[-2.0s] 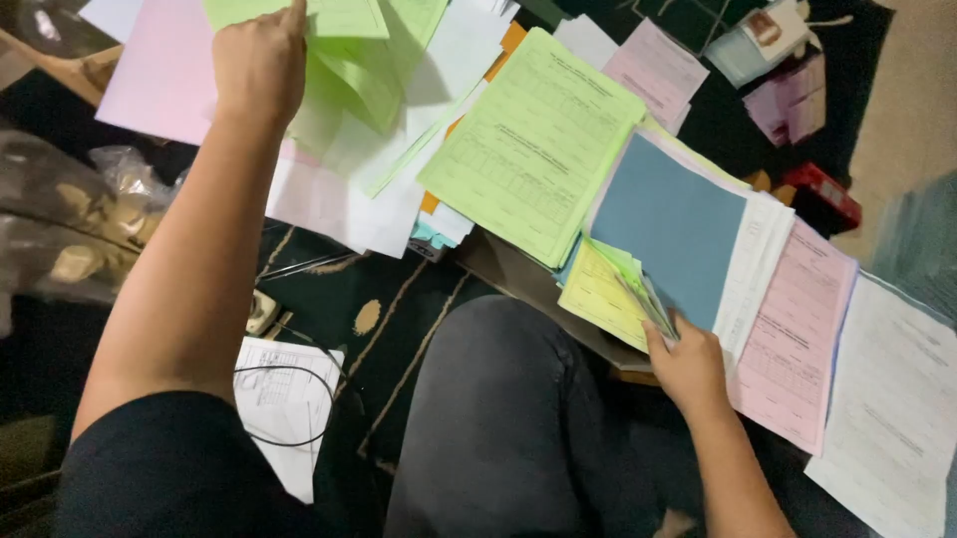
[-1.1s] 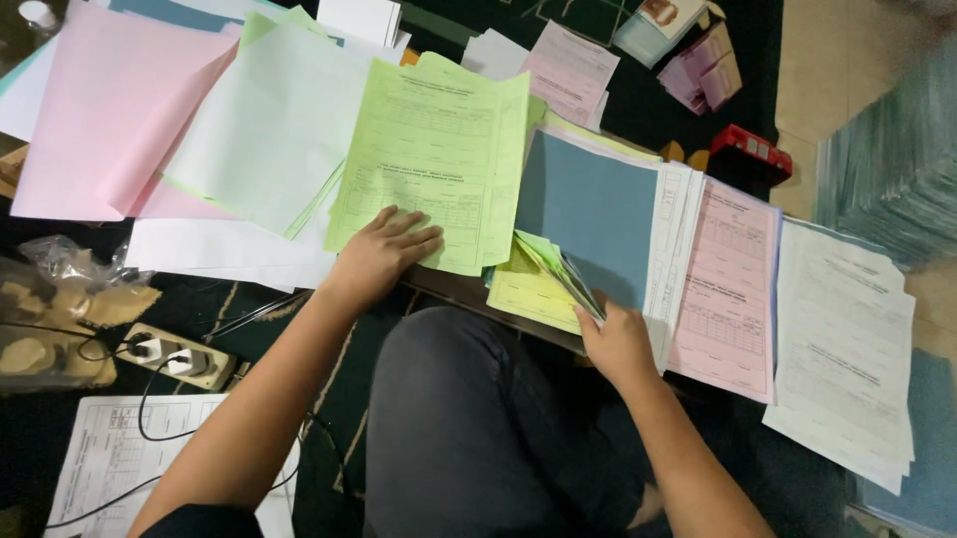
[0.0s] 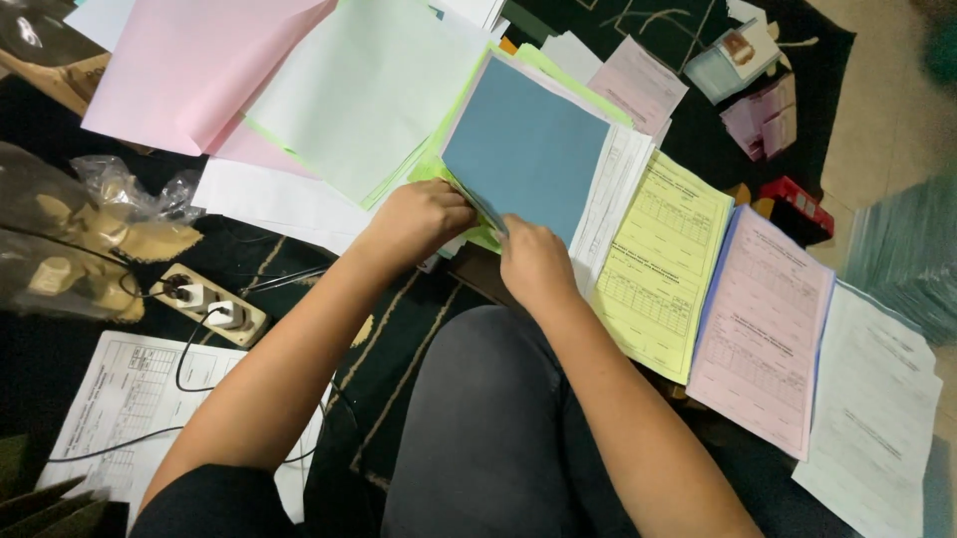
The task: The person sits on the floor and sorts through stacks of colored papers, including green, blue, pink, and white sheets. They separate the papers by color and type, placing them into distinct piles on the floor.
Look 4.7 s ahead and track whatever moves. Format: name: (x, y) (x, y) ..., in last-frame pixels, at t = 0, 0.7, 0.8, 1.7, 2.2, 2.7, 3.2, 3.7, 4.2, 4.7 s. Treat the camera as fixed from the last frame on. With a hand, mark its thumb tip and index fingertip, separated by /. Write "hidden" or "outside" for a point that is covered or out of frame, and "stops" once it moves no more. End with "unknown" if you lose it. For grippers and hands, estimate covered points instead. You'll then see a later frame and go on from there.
bundle of colored papers with blue cover: (535, 167) (856, 237) outside (926, 441) (935, 434) (912, 308) (795, 331) (773, 325) (686, 247) (675, 252)
left hand: (475, 219)/(463, 230) (781, 455)/(805, 442) (816, 472)/(842, 466) (813, 467)/(810, 474) (832, 453)/(830, 442) (704, 396)/(701, 403) (739, 392)/(737, 400) (601, 274)/(592, 230) (586, 320)/(583, 320) (602, 315)/(593, 321)
right hand: (506, 241)/(502, 225) outside outside (899, 523)/(891, 490) (901, 503)/(891, 486) (922, 416)/(917, 372) (760, 431)/(762, 394) (770, 408)/(782, 424) (688, 319)/(669, 291) (651, 337)/(642, 308)

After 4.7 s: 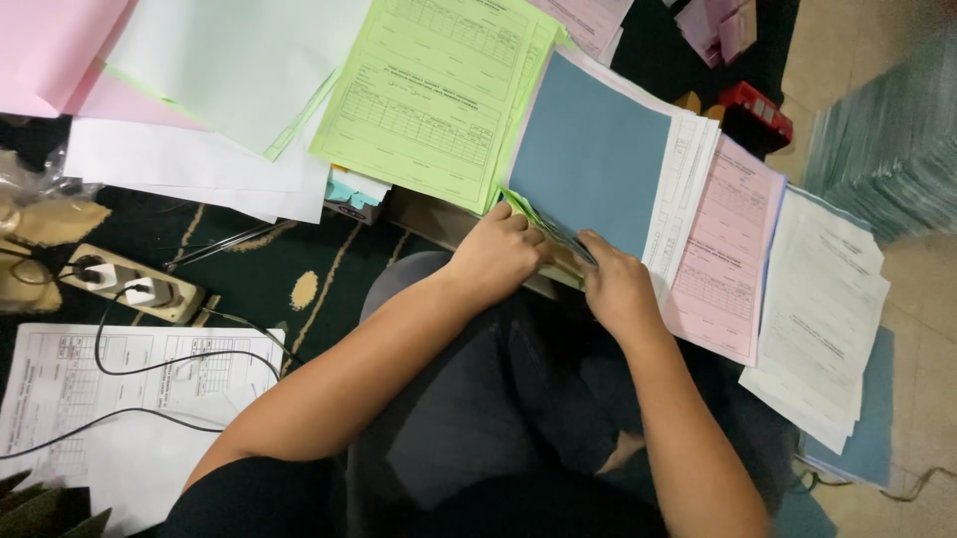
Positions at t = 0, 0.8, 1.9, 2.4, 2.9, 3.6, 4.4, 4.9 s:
bundle of colored papers with blue cover: (606, 172) (605, 181) (482, 81) outside (861, 332) (897, 328) (743, 254) (738, 254)
left hand: (539, 247)/(530, 255) (549, 237)/(549, 242) (415, 119)/(430, 111) (729, 388)/(747, 379) (764, 389)/(775, 385) (679, 333)/(681, 316) (681, 320)/(671, 318) (698, 316)/(693, 313)
right hand: (588, 264)/(578, 236) (589, 276)/(589, 246) (459, 144)/(464, 142) outside (852, 413)/(834, 390) (906, 401)/(907, 415) (704, 335)/(705, 313) (701, 334)/(711, 305)

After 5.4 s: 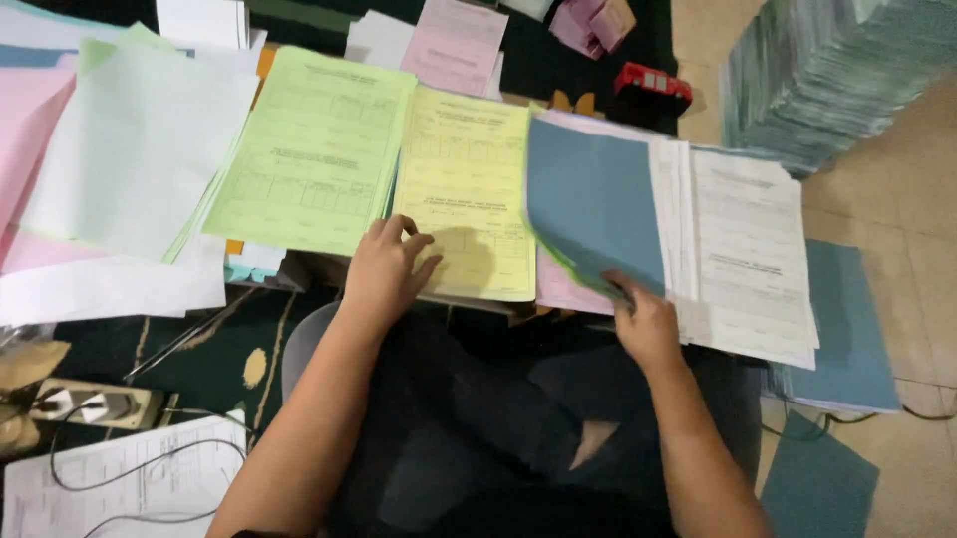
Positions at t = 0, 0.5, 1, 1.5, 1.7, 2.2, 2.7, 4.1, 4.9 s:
bundle of colored papers with blue cover: (606, 209) (467, 172) (454, 183) (292, 58) (305, 136) (335, 121) (897, 194) (794, 203) (618, 220)
left hand: (432, 260)/(427, 245) (424, 291)/(421, 272) (411, 250)/(409, 244) (242, 249)/(248, 254) (224, 259)/(242, 265) (280, 189)/(284, 197) (717, 332)/(708, 331) (581, 308)/(584, 272) (572, 290)/(568, 293)
right hand: (614, 301)/(609, 275) (499, 236)/(484, 211) (480, 259)/(487, 256) (357, 147)/(331, 117) (334, 195)/(311, 194) (340, 159)/(351, 169) outside (797, 285)/(806, 265) (611, 307)/(607, 274)

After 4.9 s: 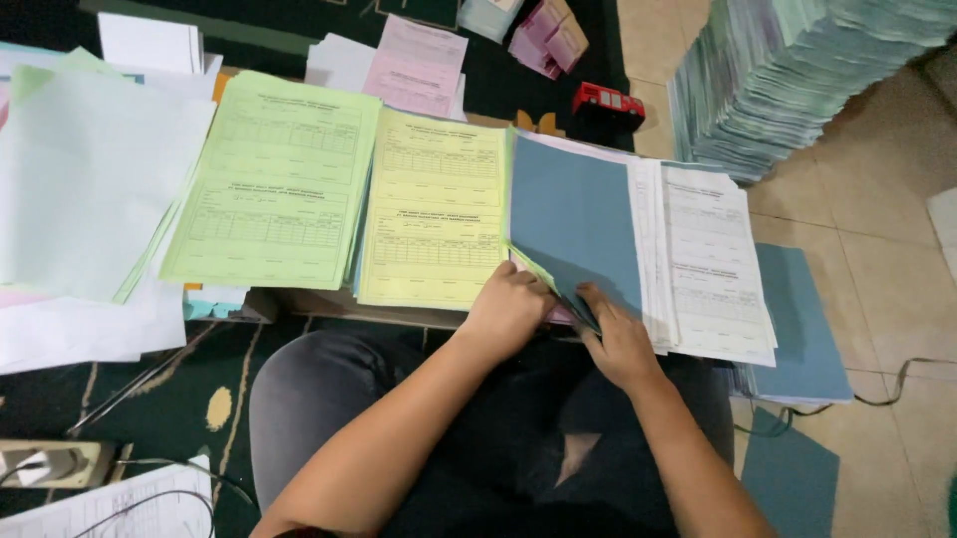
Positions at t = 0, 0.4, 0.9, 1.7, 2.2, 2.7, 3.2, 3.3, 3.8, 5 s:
bundle of colored papers with blue cover: (586, 236) (589, 209) (434, 202) (331, 121) (255, 181) (258, 183) (266, 189) (262, 188) (274, 194) (736, 269)
left hand: (546, 306)/(543, 309) (418, 294)/(407, 265) (386, 305)/(390, 305) (201, 307)/(223, 268) (190, 294)/(202, 301) (201, 303)/(204, 281) (193, 294)/(203, 283) (189, 297)/(202, 287) (182, 287)/(167, 260) (675, 356)/(672, 351)
right hand: (585, 321)/(579, 288) (632, 258)/(646, 258) (451, 285)/(439, 265) (372, 151)/(364, 132) (282, 263)/(266, 252) (265, 268)/(269, 268) (273, 280)/(267, 270) (270, 280)/(263, 270) (270, 283)/(262, 264) (751, 335)/(737, 318)

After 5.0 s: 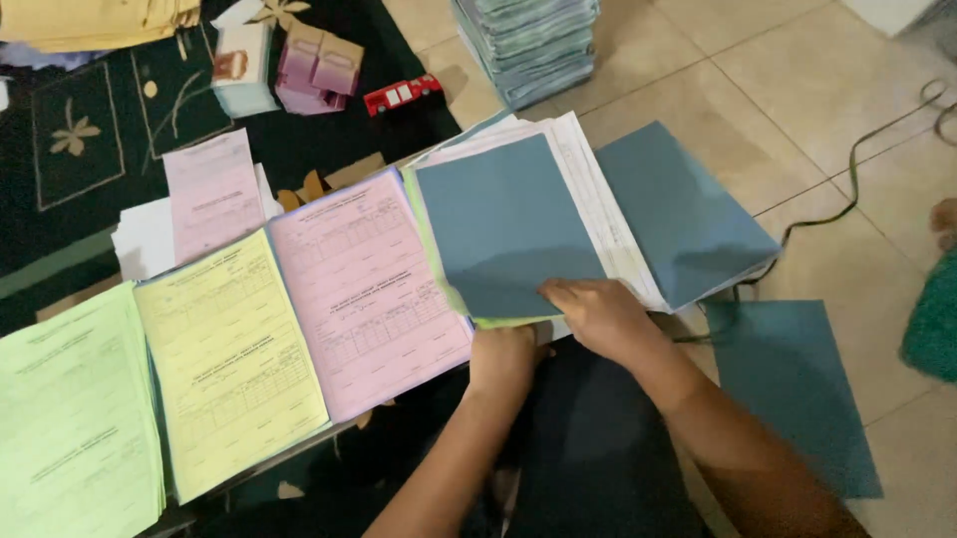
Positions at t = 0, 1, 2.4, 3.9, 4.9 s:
bundle of colored papers with blue cover: (526, 227) (530, 234) (338, 274) (211, 354) (32, 429)
left hand: (534, 340)/(527, 336) (514, 334)/(517, 338) (378, 391)/(386, 382) (230, 479)/(237, 481) outside
right hand: (560, 297)/(540, 286) (560, 319)/(546, 297) (426, 330)/(389, 315) (273, 408)/(250, 401) (118, 469)/(98, 458)

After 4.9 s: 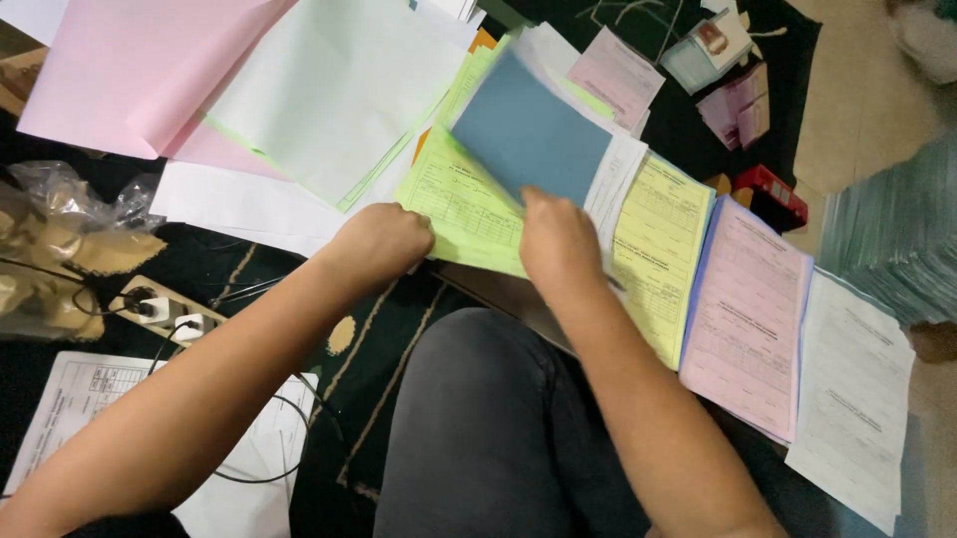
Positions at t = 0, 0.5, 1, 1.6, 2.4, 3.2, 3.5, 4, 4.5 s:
bundle of colored papers with blue cover: (541, 142) (516, 170) (553, 157) outside (921, 413) (793, 331) (815, 297) (666, 248) (670, 247)
left hand: (411, 251)/(412, 252) (418, 257)/(422, 256) (584, 264)/(601, 241) (785, 455)/(787, 457) (861, 462)/(860, 462) (717, 399)/(714, 401) (641, 350)/(646, 307) (559, 320)/(554, 330) (599, 299)/(605, 287)
right hand: (538, 230)/(528, 204) (498, 266)/(491, 243) (576, 206)/(582, 216) outside (879, 486)/(873, 457) (752, 425)/(753, 381) (845, 369)/(853, 375) (644, 330)/(630, 303) (633, 323)/(652, 323)

